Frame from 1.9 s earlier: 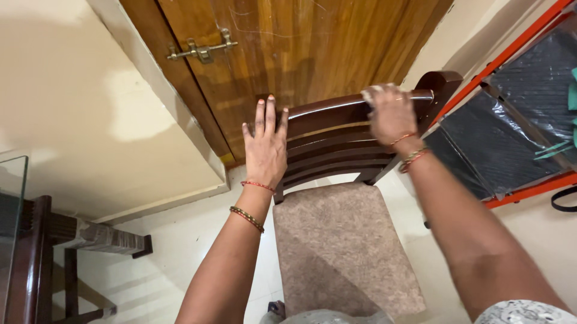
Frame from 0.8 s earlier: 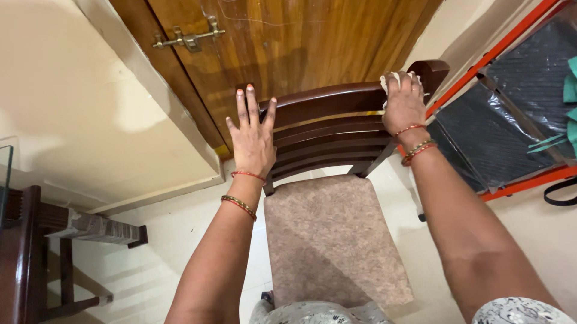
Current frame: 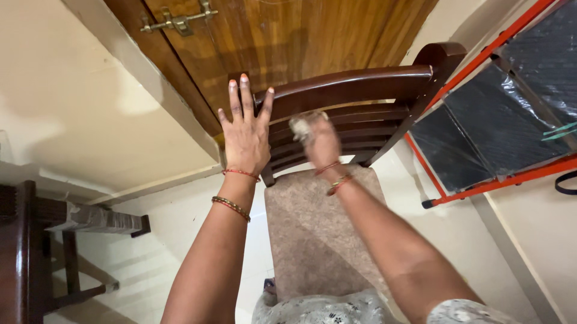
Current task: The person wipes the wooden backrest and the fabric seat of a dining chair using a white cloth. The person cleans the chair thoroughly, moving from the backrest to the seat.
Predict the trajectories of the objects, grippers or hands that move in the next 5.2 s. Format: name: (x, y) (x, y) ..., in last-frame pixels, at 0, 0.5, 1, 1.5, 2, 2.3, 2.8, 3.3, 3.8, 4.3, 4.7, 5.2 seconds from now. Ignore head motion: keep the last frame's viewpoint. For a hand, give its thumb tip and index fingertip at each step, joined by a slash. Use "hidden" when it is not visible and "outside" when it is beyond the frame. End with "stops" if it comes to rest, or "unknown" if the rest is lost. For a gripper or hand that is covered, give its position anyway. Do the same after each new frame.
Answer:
white cleaning cloth: (304, 127) (337, 121) (355, 111) (381, 115) (379, 128) (311, 139) (356, 131) (351, 127) (276, 170) (280, 169) (286, 158) (364, 143)
left hand: (256, 130)/(270, 87) (265, 146)/(270, 103) (291, 179)/(281, 127) (293, 182)/(282, 127) (295, 181)/(281, 126) (296, 181)/(281, 126) (293, 179)/(279, 126) (295, 222)/(273, 178) (284, 227)/(262, 185) (273, 227)/(257, 184) (283, 223)/(269, 180) (298, 203)/(290, 162)
right hand: (310, 132)/(305, 117) (344, 130)/(337, 112) (338, 124)/(351, 107) (381, 129)/(372, 111) (381, 134)/(373, 126) (313, 145)/(307, 139) (358, 138)/(349, 128) (352, 134)/(344, 128) (286, 180)/(269, 172) (285, 176)/(273, 170) (284, 170)/(276, 158) (358, 152)/(357, 142)

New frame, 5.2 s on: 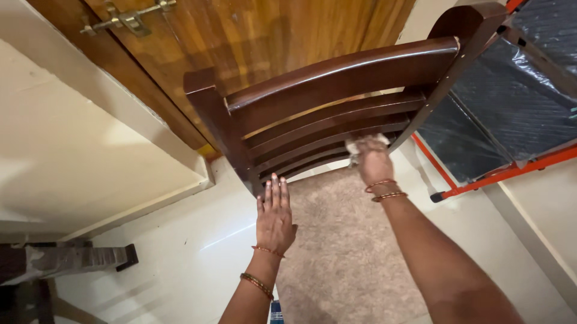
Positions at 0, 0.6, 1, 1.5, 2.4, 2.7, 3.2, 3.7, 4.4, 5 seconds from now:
white cleaning cloth: (364, 146) (351, 151) (377, 159) (377, 154) (288, 216) (263, 180) (280, 179) (362, 154) (464, 47) (399, 141)
left hand: (296, 226)/(281, 179) (301, 217)/(283, 166) (301, 217)/(284, 166) (302, 218)/(283, 168) (261, 235)/(254, 198) (256, 236)/(242, 202) (265, 247)/(257, 212) (283, 244)/(282, 209) (358, 116)/(343, 57) (365, 96)/(345, 42)
right hand: (359, 157)/(356, 145) (349, 163)/(348, 151) (387, 171)/(374, 154) (362, 176)/(372, 148) (287, 224)/(279, 220) (271, 195)/(260, 186) (285, 194)/(269, 181) (372, 168)/(360, 146) (474, 39)/(482, 6) (404, 139)/(422, 126)

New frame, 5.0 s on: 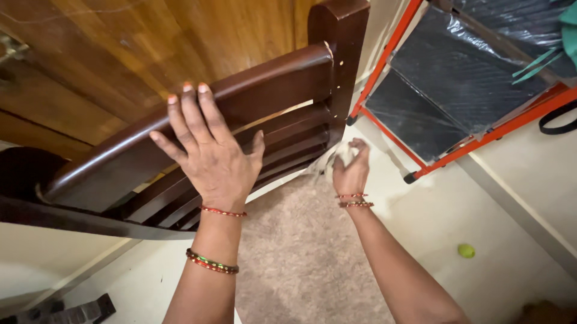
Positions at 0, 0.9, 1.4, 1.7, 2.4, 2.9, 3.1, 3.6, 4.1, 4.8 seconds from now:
white cleaning cloth: (334, 159) (309, 176) (309, 153) (344, 59) (296, 93) (200, 112) (215, 90) (122, 171) (144, 215) (28, 193)
left hand: (259, 134)/(199, 87) (267, 120)/(201, 89) (263, 136)/(202, 91) (267, 150)/(205, 96) (247, 199)/(204, 114) (96, 213)/(5, 159) (80, 218)/outside (98, 236)/(3, 176) (90, 262)/outside (147, 304)/(102, 256)
right hand: (339, 157)/(355, 139) (317, 179)/(317, 166) (315, 157)/(314, 137) (369, 44)/outside (310, 86)/(296, 42) (218, 136)/(184, 105) (249, 77)/(210, 26) (135, 193)/(116, 150) (163, 224)/(148, 211) (52, 216)/outside

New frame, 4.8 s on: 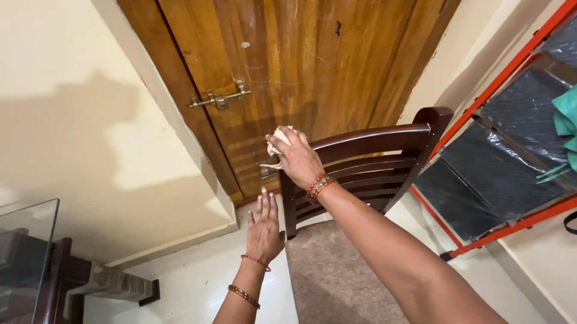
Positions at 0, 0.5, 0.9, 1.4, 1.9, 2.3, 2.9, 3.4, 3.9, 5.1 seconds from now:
white cleaning cloth: (279, 142) (305, 187) (305, 142) (309, 175) (295, 160) (319, 179) (349, 141) (411, 130) (380, 135) (436, 109)
left hand: (281, 234)/(269, 194) (281, 228)/(265, 191) (279, 231)/(263, 193) (289, 211)/(273, 173) (286, 214)/(270, 176) (276, 215)/(259, 177) (325, 182)/(321, 149) (336, 189)/(321, 146) (331, 189)/(324, 145) (355, 185)/(336, 138)
right hand: (282, 156)/(269, 138) (314, 187)/(295, 176) (303, 159)/(299, 137) (320, 187)/(308, 181) (304, 175)/(290, 164) (322, 189)/(314, 189) (334, 165)/(336, 137) (380, 147)/(398, 121) (383, 147)/(370, 128) (441, 122)/(430, 98)

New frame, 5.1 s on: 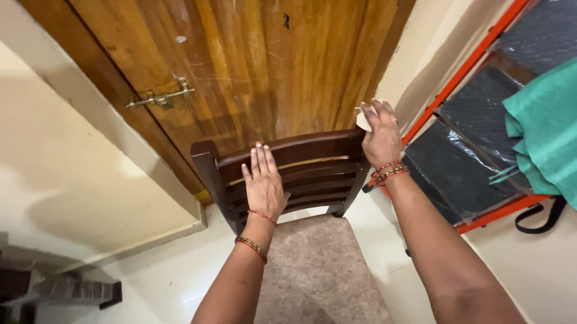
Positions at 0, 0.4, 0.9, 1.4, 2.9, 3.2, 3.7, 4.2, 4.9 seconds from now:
white cleaning cloth: (370, 116) (360, 154) (343, 131) (355, 162) (332, 138) (336, 139) (328, 146) (240, 154) (288, 147)
left hand: (288, 194)/(266, 145) (273, 185)/(271, 145) (280, 191)/(271, 145) (280, 192)/(272, 146) (283, 195)/(274, 147) (252, 178)/(234, 137) (238, 191)/(215, 141) (225, 193)/(212, 143) (245, 201)/(217, 142)
right hand: (375, 130)/(363, 104) (373, 172)/(346, 154) (331, 146)/(334, 124) (370, 175)/(355, 164) (324, 146)/(323, 126) (343, 161)/(325, 125) (328, 141)/(321, 126) (230, 179)/(227, 152) (285, 151)/(286, 133)

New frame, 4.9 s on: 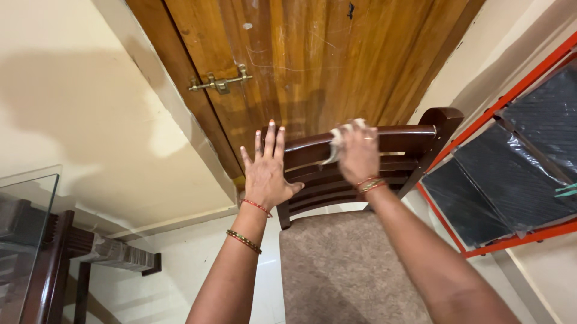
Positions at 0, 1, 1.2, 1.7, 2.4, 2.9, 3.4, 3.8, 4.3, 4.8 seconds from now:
white cleaning cloth: (343, 139) (269, 133) (281, 166) (304, 175) (382, 165) (354, 165) (397, 161) (400, 195) (430, 152) (396, 208)
left hand: (300, 188)/(280, 127) (281, 222)/(257, 171) (273, 227)/(248, 177) (291, 236)/(275, 187) (310, 227)/(307, 181) (316, 221)/(307, 174) (326, 219)/(312, 173) (323, 218)/(314, 171) (323, 216)/(312, 169) (326, 213)/(312, 167)
right hand: (339, 143)/(342, 124) (283, 147)/(262, 128) (292, 189)/(272, 173) (307, 187)/(301, 168) (388, 177)/(383, 157) (348, 175)/(348, 160) (397, 175)/(394, 155) (416, 191)/(408, 171) (403, 166)/(435, 140) (399, 209)/(398, 192)

